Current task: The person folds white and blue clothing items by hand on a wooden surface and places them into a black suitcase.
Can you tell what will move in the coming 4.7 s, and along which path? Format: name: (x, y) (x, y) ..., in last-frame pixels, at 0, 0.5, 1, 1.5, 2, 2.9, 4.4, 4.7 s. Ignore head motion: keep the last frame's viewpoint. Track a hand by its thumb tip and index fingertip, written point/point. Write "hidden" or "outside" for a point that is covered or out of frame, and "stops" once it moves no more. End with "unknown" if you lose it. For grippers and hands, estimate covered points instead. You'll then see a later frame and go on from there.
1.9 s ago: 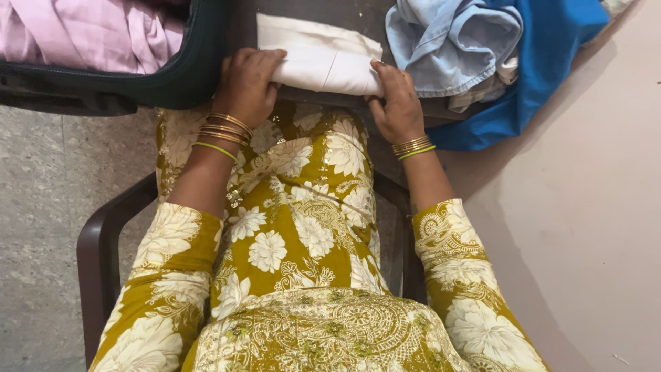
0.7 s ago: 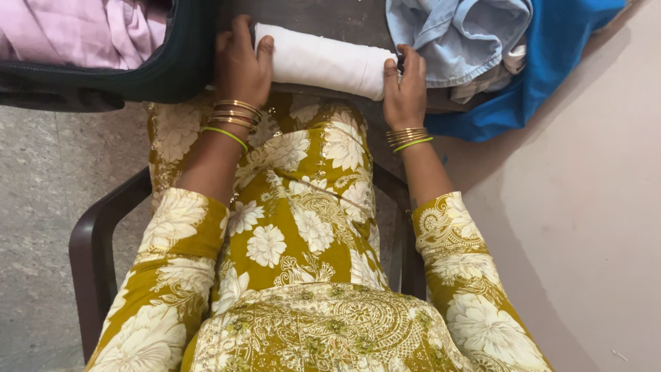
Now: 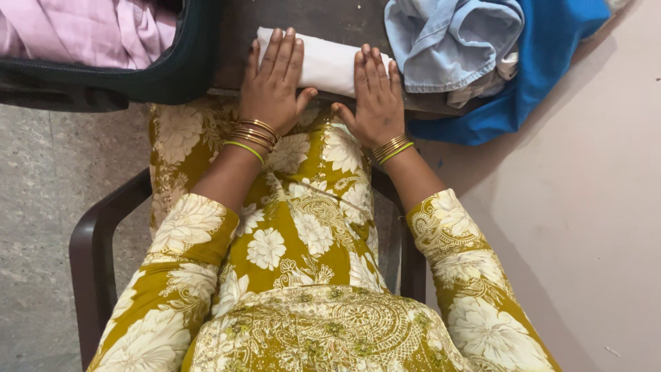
white rolled garment: (326, 65) (332, 66) (322, 59) (331, 55) (339, 59) (332, 64) outside outside
left hand: (317, 90)/(297, 38) (318, 93)/(297, 36) (283, 88)/(268, 36) (279, 64)/(256, 48) (303, 51)/(276, 40) (286, 76)/(271, 45) unknown
right hand: (332, 105)/(363, 51) (345, 104)/(376, 52) (365, 102)/(384, 50) (377, 97)/(407, 76) (395, 76)/(390, 82) (389, 77)/(385, 65) outside outside

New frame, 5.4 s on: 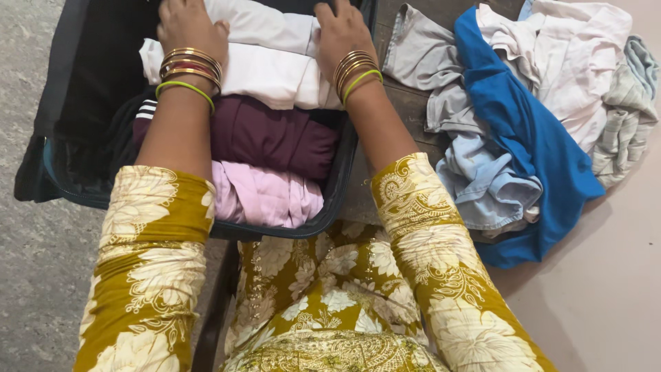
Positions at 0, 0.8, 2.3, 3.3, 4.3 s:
bright blue garment: (537, 150) (537, 150) (550, 200) (537, 206) (494, 185)
left hand: (225, 22)/outside (249, 52)/(216, 22) (379, 314)/(382, 286) (389, 321)/(389, 297) (383, 319)/(379, 294)
right hand: (322, 32)/(320, 12) (305, 83)/(333, 49) (518, 247)/(519, 251) (515, 238)/(532, 213) (445, 242)/(451, 215)

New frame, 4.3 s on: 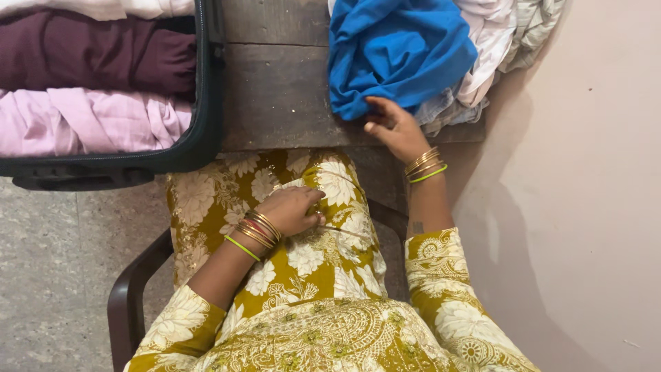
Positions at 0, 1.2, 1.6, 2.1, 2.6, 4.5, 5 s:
bright blue garment: (401, 52) (341, 48) (355, 45) (288, 60) stops
left hand: (322, 220)/(318, 200) (334, 164)/(331, 135) (328, 165)/(327, 139) (332, 166)/(339, 131) (329, 137)/(331, 112) (327, 141)/(328, 112) (322, 134)/(315, 103)
right hand: (366, 128)/(367, 100) (352, 149)/(332, 135) (407, 103)/(408, 97) (541, 19)/outside outside unknown

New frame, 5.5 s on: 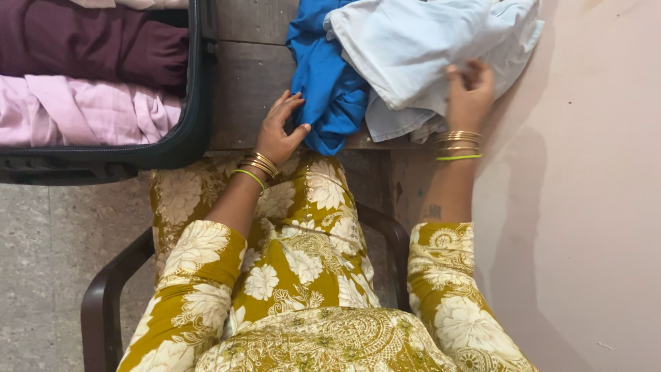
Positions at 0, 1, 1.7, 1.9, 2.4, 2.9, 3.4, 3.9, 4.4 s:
pale blue drawstring shorts: (429, 46) (416, 32) (358, 58) (369, 77) (368, 82) (355, 86) (355, 96) (354, 94) (387, 94)
left hand: (307, 127)/(302, 100) (304, 119)/(296, 93) (302, 116)/(274, 82) (304, 122)/(282, 87) (297, 113)/(289, 94) (267, 119)/(270, 115) (293, 128)/(295, 101) (292, 132)/(297, 115) (311, 172)/(315, 161)
right hand: (450, 65)/(467, 57) (419, 71)/(432, 39) (401, 82)/(405, 72) (418, 87)/(417, 73) (424, 91)/(409, 79) (430, 92)/(406, 101) (403, 115)/(406, 85) (390, 93)/(413, 80) (452, 77)/(460, 70)

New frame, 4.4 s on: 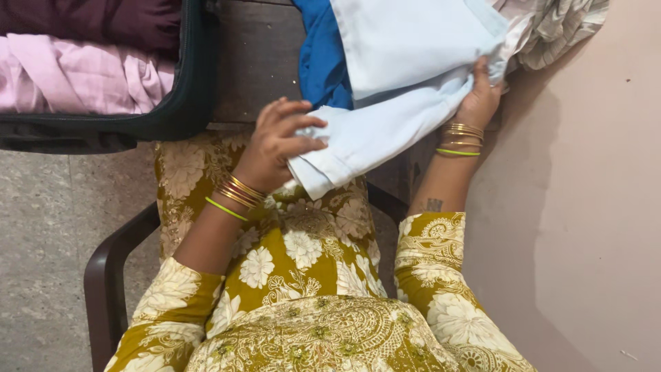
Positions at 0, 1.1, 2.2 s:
pale blue drawstring shorts: (408, 77) (379, 52) (405, 69)
left hand: (320, 159)/(325, 148) (318, 166)/(329, 151) (304, 152)/(300, 140)
right hand: (481, 60)/(490, 53) (453, 12)/outside (470, 108)/(458, 102)

